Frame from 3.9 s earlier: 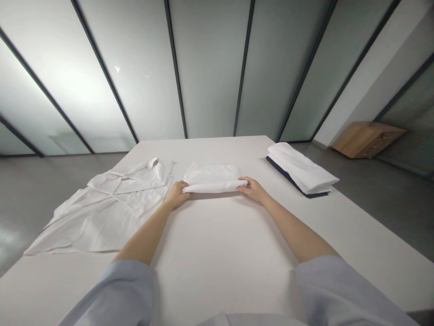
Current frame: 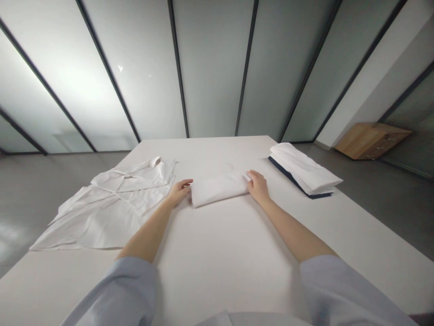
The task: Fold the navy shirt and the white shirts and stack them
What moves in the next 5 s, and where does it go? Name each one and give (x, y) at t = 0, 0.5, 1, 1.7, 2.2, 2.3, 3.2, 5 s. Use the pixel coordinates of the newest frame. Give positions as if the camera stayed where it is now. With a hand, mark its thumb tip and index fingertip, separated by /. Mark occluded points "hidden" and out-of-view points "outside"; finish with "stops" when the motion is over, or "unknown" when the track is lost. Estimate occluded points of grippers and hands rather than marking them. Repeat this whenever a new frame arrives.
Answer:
white shirt: (219, 188) (217, 192) (216, 191) (216, 188) (221, 185) (222, 184) (223, 189) (300, 156)
right hand: (249, 181)/(244, 173) (240, 184)/(236, 180) (240, 184)/(236, 179) (240, 183)/(237, 179) (241, 184)/(242, 186) (241, 183)/(241, 181) (224, 190)/(225, 186) (302, 144)/(309, 149)

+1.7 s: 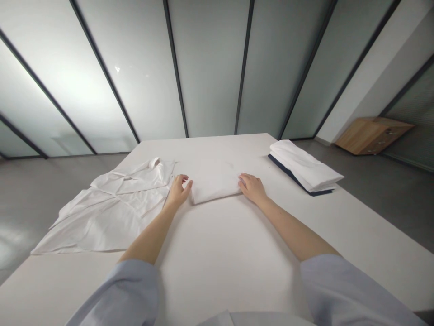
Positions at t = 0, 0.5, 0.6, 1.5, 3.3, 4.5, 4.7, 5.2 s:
white shirt: (214, 187) (220, 184) (221, 184) (222, 188) (299, 154) (302, 158) (305, 160) (305, 160)
left hand: (191, 183)/(190, 180) (191, 188)/(190, 177) (191, 187)/(190, 177) (188, 182)/(188, 178) (190, 183)/(188, 179) (191, 184)/(189, 180) (191, 184)/(190, 180) (193, 191)/(193, 187)
right hand: (240, 182)/(237, 178) (241, 183)/(242, 185) (241, 182)/(241, 180) (223, 190)/(225, 185) (302, 141)/(309, 146) (292, 166)/(299, 161) (294, 167)/(300, 160) (248, 175)/(248, 167)

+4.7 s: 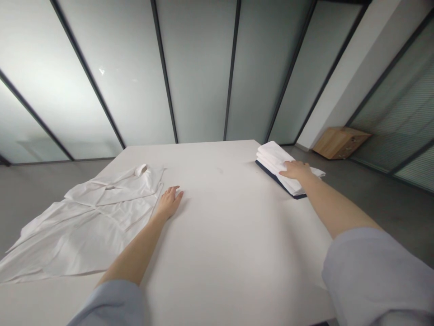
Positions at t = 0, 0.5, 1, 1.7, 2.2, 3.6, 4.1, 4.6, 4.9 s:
white shirt: (93, 222) (93, 222) (93, 222) (96, 221) (176, 210) (187, 214) stops
left hand: (181, 192)/(180, 188) (184, 199)/(183, 194) (183, 199)/(182, 193) (167, 195)/(157, 192) (221, 197)/(216, 188) unknown
right hand: (279, 172)/(284, 166) (238, 180)/(238, 173) (222, 194)/(220, 189) (221, 194)/(220, 189) (220, 190)/(218, 188) (215, 196)/(210, 194) (216, 201)/(212, 195) (211, 190)/(209, 189) (225, 172)/(224, 176)

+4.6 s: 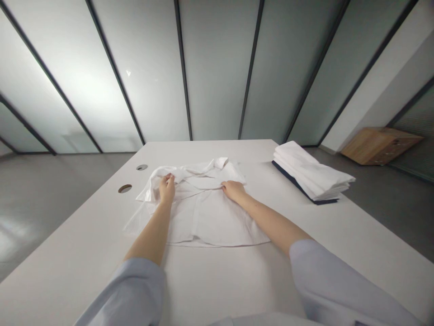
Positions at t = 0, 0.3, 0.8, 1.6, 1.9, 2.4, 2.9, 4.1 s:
white shirt: (201, 206) (200, 205) (203, 207) (215, 216) (216, 225) (216, 226) (215, 226) (209, 225)
left hand: (172, 177)/(174, 177) (181, 179)/(182, 179) (194, 188)/(193, 180) (207, 199)/(196, 189) (204, 186)/(200, 178) (205, 187)/(199, 180) (201, 187)/(194, 179) (195, 187)/(188, 179)
right hand: (224, 188)/(221, 186) (239, 170)/(238, 174) (261, 162)/(257, 160) (225, 201)/(224, 193) (232, 219)/(227, 209) (226, 211)/(226, 200) (259, 187)/(261, 190) (257, 182)/(257, 178)

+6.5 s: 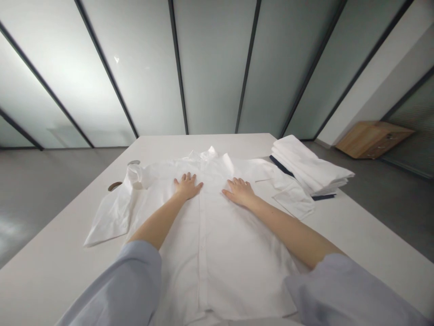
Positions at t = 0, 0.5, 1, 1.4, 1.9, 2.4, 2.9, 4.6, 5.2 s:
white shirt: (205, 220) (209, 210) (205, 205) stops
left hand: (202, 183)/(195, 176) (198, 187)/(190, 180) (194, 182)/(188, 176) (194, 186)/(188, 183) (194, 191)/(189, 183) (193, 191)/(189, 183) (194, 191)/(190, 183) (190, 188)/(190, 191) (177, 203)/(182, 200)
right hand: (222, 191)/(227, 183) (227, 179)/(230, 169) (224, 188)/(227, 179) (226, 188)/(227, 181) (228, 188)/(228, 182) (229, 188)/(228, 181) (243, 180)/(240, 176) (233, 188)/(234, 180) (234, 188)/(235, 180)

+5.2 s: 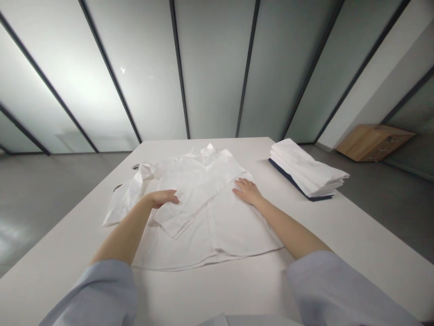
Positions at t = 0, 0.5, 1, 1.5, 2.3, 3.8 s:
white shirt: (209, 206) (209, 209) (215, 221) (214, 224) (214, 222) (214, 214)
left hand: (178, 203)/(183, 201) (185, 191)/(182, 183) (194, 182)/(189, 177) (195, 191)/(188, 183) (194, 190)/(189, 182) (199, 199)/(190, 194)
right hand: (234, 190)/(235, 182) (235, 194)/(238, 184) (248, 186)/(250, 187) (242, 167)/(243, 168) (235, 182)/(240, 175) (217, 187)/(220, 180)

